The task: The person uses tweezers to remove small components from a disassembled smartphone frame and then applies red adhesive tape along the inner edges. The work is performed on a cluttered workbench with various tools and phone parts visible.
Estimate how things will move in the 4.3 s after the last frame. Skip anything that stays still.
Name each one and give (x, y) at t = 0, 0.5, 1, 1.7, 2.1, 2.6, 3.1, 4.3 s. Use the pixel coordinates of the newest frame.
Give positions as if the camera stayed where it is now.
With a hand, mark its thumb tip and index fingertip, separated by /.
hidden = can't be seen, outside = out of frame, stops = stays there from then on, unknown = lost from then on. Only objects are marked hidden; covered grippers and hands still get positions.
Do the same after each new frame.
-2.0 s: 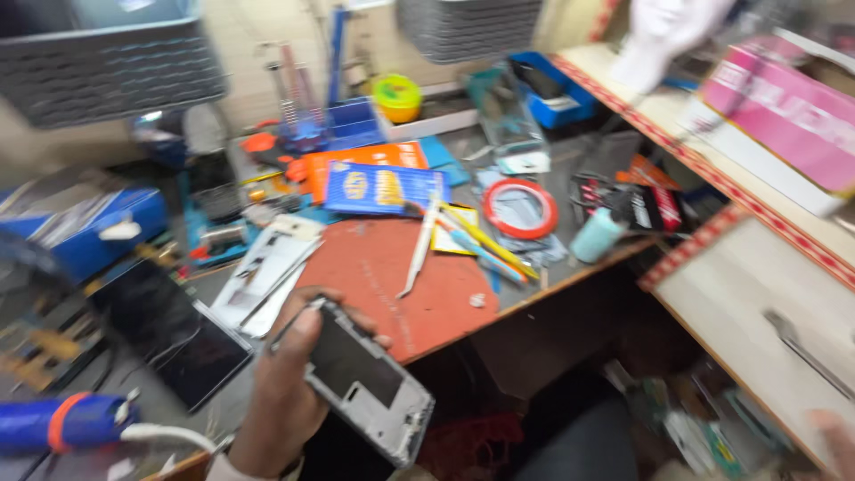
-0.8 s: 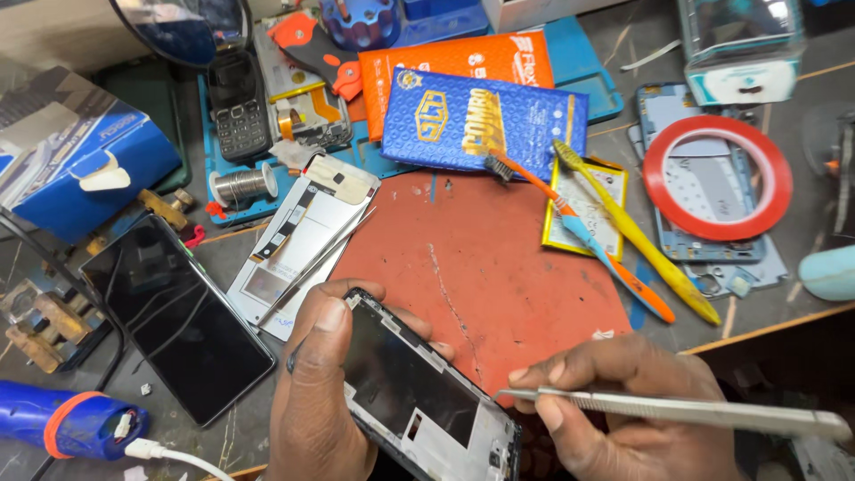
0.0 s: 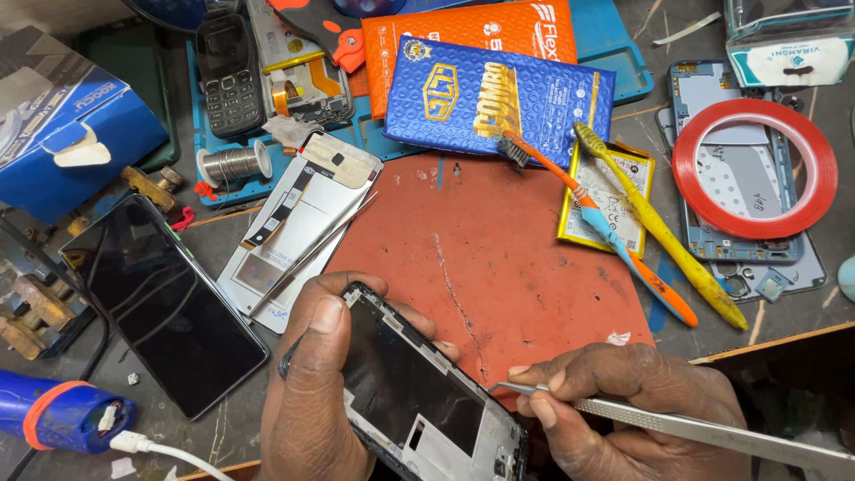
disassembled smartphone frame: (421, 391) (433, 377) (427, 402) (459, 443) (444, 428) (449, 417) stops
silver angled tweezers: (675, 426) (705, 304) (549, 253) stops
black curved tweezers: hidden hidden hidden hidden (654, 471) (620, 457) stops
left hand: (325, 300)/(380, 289) (328, 304)/(382, 289) (388, 356)/(410, 362) (357, 326)/(410, 330) (324, 317)/(394, 302) (337, 308)/(403, 298) stops
right hand: (539, 403)/(562, 401) (584, 312)/(574, 313) (468, 209)/(511, 190) outside outside (635, 471)/outside (631, 464)/outside (630, 462)/outside

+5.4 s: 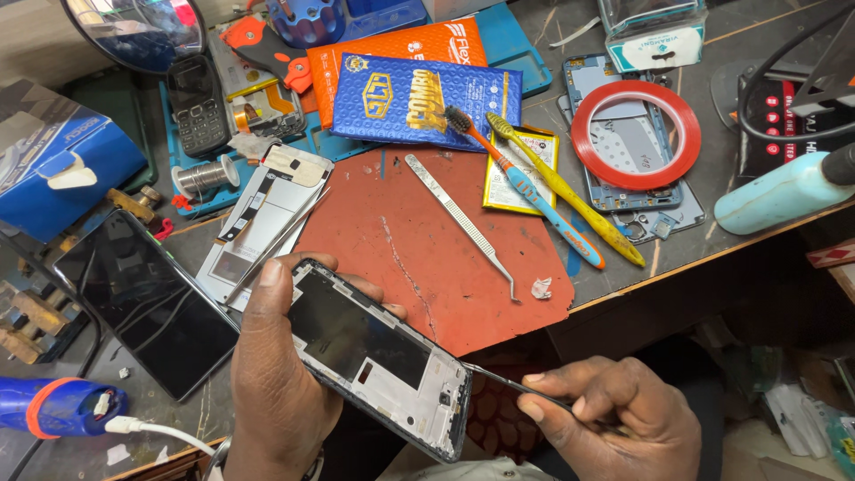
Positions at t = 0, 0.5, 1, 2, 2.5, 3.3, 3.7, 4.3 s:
black curved tweezers: (537, 393) (535, 390) (547, 397) (569, 401) (552, 400) (527, 392) (499, 377) (503, 379)
right hand: (546, 401)/(587, 413) (540, 395)/(588, 417) (534, 398)/(559, 394) (570, 412)/(583, 385) (553, 407)/(555, 374) (524, 399)/(527, 372) (522, 402)/(524, 376) (515, 394)/(521, 373)

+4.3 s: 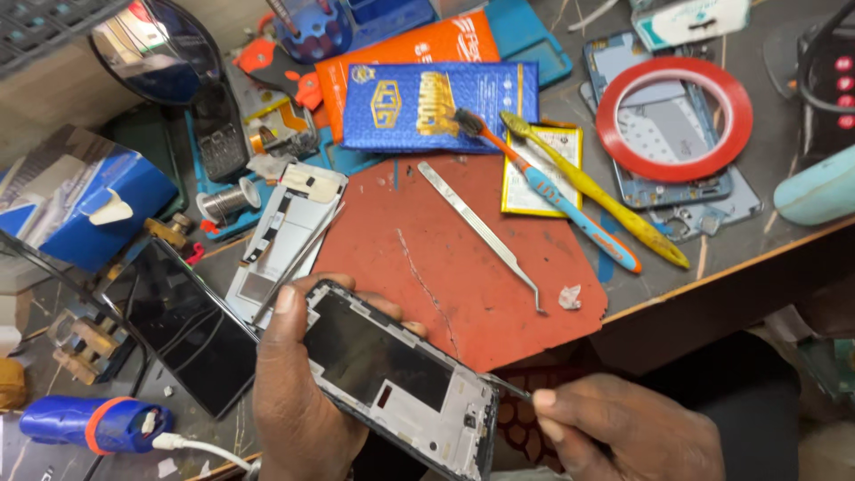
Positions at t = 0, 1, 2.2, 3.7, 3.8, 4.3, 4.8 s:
black curved tweezers: (524, 395) (497, 390) (479, 379) (437, 364) (432, 363) (436, 362) (438, 370)
left hand: (277, 302)/(342, 289) (298, 286)/(360, 285) (298, 288)/(358, 284) (293, 300)/(352, 291) stops
right hand: (538, 412)/(542, 389) (528, 428)/(531, 404) (499, 407)/(501, 381) (457, 400)/(460, 376) (456, 402)/(458, 377) (458, 399)/(462, 376) (453, 401)/(455, 375)

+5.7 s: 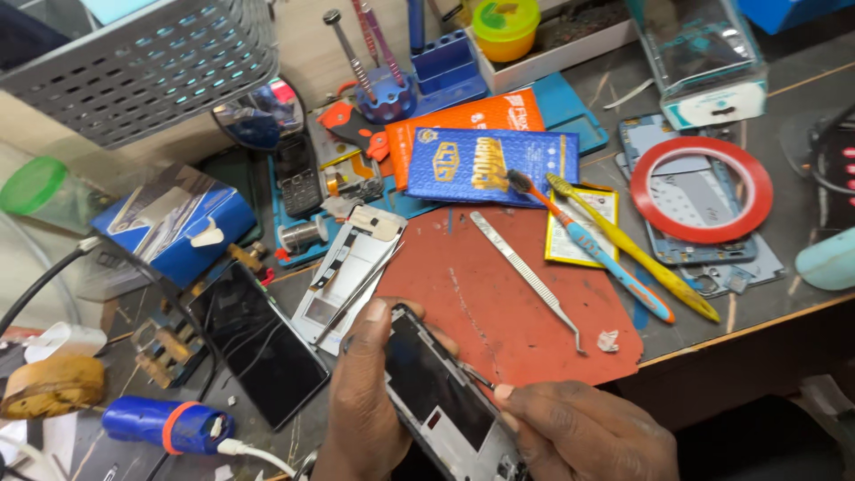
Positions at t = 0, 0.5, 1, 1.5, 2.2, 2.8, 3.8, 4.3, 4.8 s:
black curved tweezers: (489, 386) (477, 381) (530, 399) (530, 395) (512, 389) (505, 379) (514, 382) stops
right hand: (498, 407)/(496, 382) (492, 408)/(497, 385) (520, 419)/(517, 391) (523, 415)/(523, 393) (508, 407)/(506, 385) (505, 397)/(503, 373) (511, 393)/(509, 376) stops

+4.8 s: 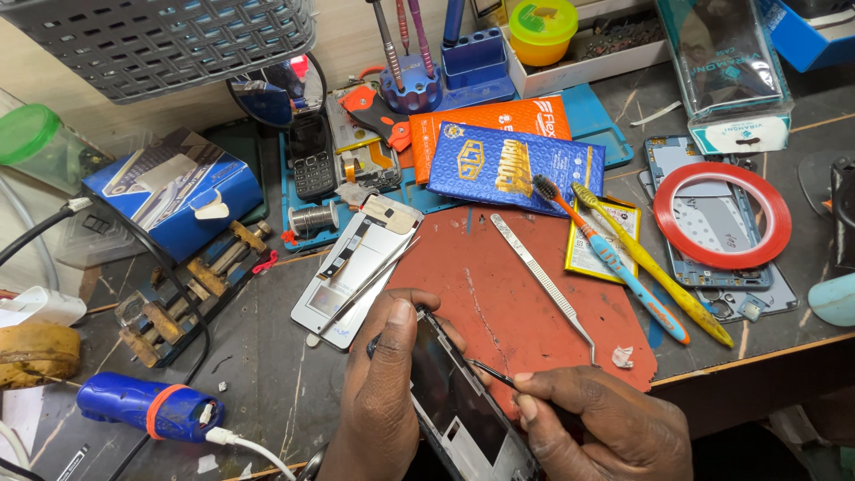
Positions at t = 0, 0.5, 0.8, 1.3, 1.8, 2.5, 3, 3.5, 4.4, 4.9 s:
disassembled smartphone frame: (462, 404) (465, 406) (463, 408) (464, 415) (464, 422) (463, 420) (469, 424) (471, 426) (462, 420) (462, 423)
black curved tweezers: (528, 393) (532, 394) (532, 391) (519, 384) (517, 387) (516, 386) (511, 384) (507, 388) (514, 382) (512, 382)
left hand: (392, 298)/(437, 306) (391, 300)/(439, 305) (392, 303)/(440, 307) (390, 305)/(438, 308) (391, 308)/(438, 309) (392, 309)/(435, 311) (395, 313)/(438, 317) (399, 318)/(439, 323) (392, 310)/(443, 320) (392, 310)/(445, 323)
right hand: (525, 401)/(526, 387) (529, 403)/(528, 388) (527, 398)/(528, 386) (524, 399)/(521, 381) (522, 402)/(523, 384) (524, 402)/(523, 382) (513, 397)/(513, 376) (504, 396)/(507, 375) (518, 394)/(517, 378) (515, 392)/(517, 376)

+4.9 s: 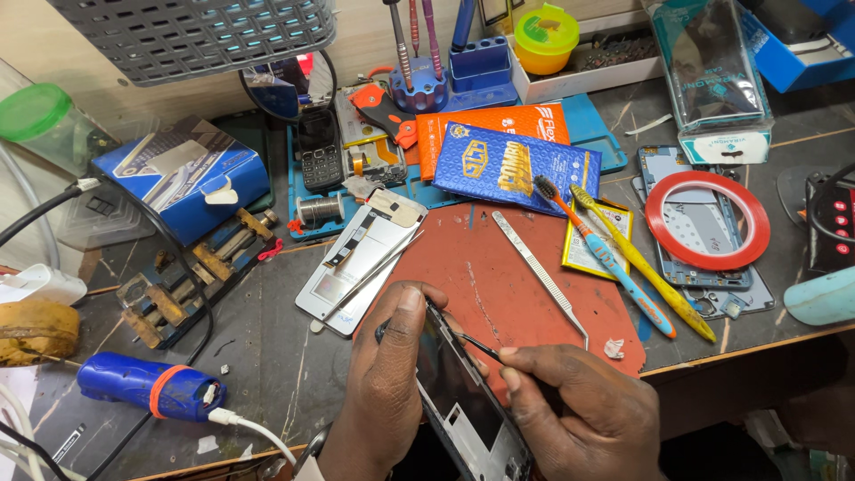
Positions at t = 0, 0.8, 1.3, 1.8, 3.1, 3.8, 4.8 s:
disassembled smartphone frame: (464, 397) (465, 396) (463, 396) (462, 397) outside outside outside
black curved tweezers: (509, 363) (507, 359) (502, 355) (496, 351) (471, 372) (443, 422) (526, 437)
left hand: (401, 289)/(448, 306) (402, 289)/(447, 306) (402, 290)/(446, 304) (397, 292)/(445, 306) (343, 439)/(455, 399) (334, 451)/(437, 422) (292, 437)/(435, 428)
right hand: (512, 373)/(513, 358) (513, 373)/(512, 358) (508, 373)/(508, 355) (503, 369)/(499, 350) (485, 430)/(482, 396) (450, 474)/(444, 454) outside/(501, 421)

